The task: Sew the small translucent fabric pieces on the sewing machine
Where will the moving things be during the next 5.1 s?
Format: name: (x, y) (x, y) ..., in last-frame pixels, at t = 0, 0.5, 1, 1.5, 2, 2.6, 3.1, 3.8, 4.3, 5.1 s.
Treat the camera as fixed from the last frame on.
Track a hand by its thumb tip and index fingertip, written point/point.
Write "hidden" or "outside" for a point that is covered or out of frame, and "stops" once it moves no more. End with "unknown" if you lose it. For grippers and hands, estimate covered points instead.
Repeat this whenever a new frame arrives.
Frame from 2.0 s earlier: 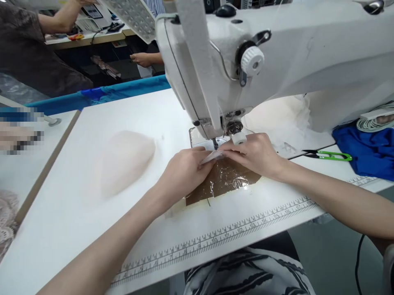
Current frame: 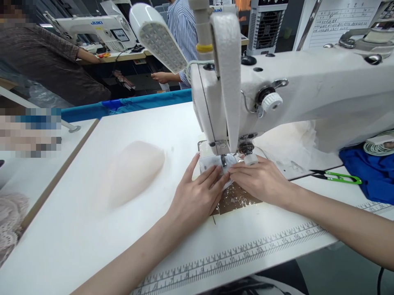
translucent fabric piece: (225, 172) (227, 169) (226, 170) (225, 169) (224, 168) (224, 168) (225, 181) (226, 171) stops
left hand: (222, 187)/(232, 175) (221, 184)/(233, 175) (221, 186)/(230, 175) (221, 183)/(229, 172) (221, 181)/(228, 170) (228, 193)/(221, 164) (204, 176)/(221, 172) (212, 183)/(230, 173) (217, 186)/(230, 175) (217, 186)/(229, 175)
right hand: (238, 175)/(234, 180) (233, 174)/(229, 171) (232, 177)/(229, 170) (232, 175)/(229, 169) (232, 174)/(230, 168) (242, 167)/(236, 170) (236, 183)/(224, 185) (231, 179)/(230, 170) (231, 175)/(231, 168) (233, 174)/(231, 168)

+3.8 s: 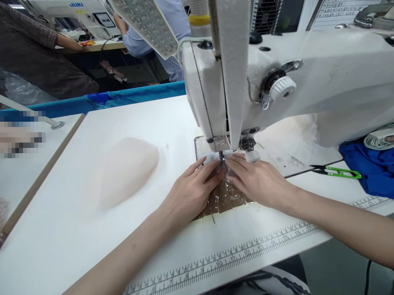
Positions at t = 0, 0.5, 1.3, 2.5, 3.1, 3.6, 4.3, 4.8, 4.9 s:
left hand: (210, 181)/(228, 170) (216, 184)/(228, 172) (215, 184)/(228, 172) (219, 185)/(225, 170) stops
right hand: (230, 176)/(228, 167) (230, 172)/(230, 165) (232, 172)/(230, 165) (235, 174)/(230, 176) stops

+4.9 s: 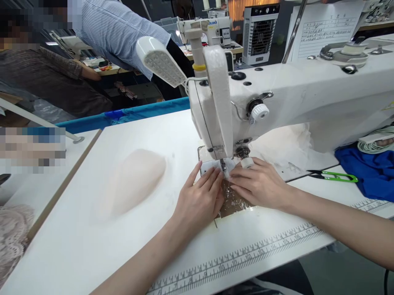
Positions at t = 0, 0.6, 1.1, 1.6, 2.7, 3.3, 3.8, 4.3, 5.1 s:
translucent fabric piece: (227, 172) (223, 172) (224, 171) (227, 173) (233, 212) (234, 196) (238, 198) (246, 213) (237, 245)
left hand: (220, 190)/(228, 176) (219, 181)/(224, 168) (218, 178)/(221, 164) (222, 183)/(227, 170) (221, 199)/(212, 199) (226, 213)/(233, 219) (226, 214)/(239, 216) (251, 262)/(257, 255) (236, 276)/(240, 226)
right hand: (233, 184)/(230, 181) (231, 182)/(229, 176) (233, 178)/(231, 171) (241, 179)/(237, 185) (237, 189)/(238, 194) (240, 174)/(233, 176) (241, 177)/(235, 173) (238, 191)/(234, 189) unknown

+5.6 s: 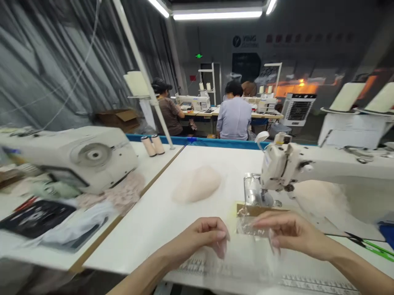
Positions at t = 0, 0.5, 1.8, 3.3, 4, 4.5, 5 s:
translucent fabric piece: (245, 254) (196, 181) (204, 184) stops
left hand: (228, 234)/(225, 244) (194, 164)/(196, 167) (182, 182)/(189, 178) (193, 198)/(193, 182) stops
right hand: (269, 243)/(252, 228) (214, 179)/(207, 165) (222, 177)/(217, 170) (222, 174)/(220, 168) (215, 167)/(214, 163) (219, 169)/(220, 168) (216, 166)/(217, 166)

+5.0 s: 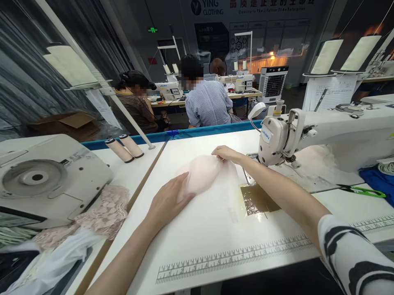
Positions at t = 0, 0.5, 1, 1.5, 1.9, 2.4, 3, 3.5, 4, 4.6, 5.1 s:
translucent fabric piece: hidden hidden hidden hidden hidden hidden hidden (306, 158) (360, 196) (334, 215) (321, 225)
left hand: (192, 193)/(188, 175) (192, 193)/(189, 174) (192, 194)/(189, 174) (195, 200)/(201, 184) (195, 204)/(202, 193) unknown
right hand: (209, 154)/(210, 154) (207, 149)/(207, 151) (205, 158)/(201, 152) (201, 158)/(198, 153) (215, 157)/(208, 156) (277, 181)/(267, 185) (303, 158)/(293, 155) (311, 149)/(301, 149) (342, 199)/(354, 200) (303, 187)/(324, 197) (292, 193)/(314, 216)

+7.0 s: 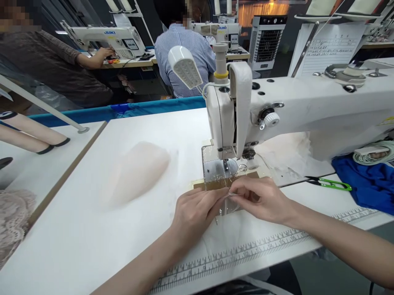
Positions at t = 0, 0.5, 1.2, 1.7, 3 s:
translucent fabric piece: (229, 213) (229, 216) (238, 249) (234, 202) (233, 205)
left hand: (225, 197)/(227, 194) (225, 198)/(225, 202) (240, 216)/(235, 223) (223, 194)/(225, 184) (233, 196)/(224, 181)
right hand: (234, 197)/(232, 197) (234, 199)/(229, 198) (244, 217)/(244, 223) (232, 183)/(230, 188) (234, 184)/(235, 186)

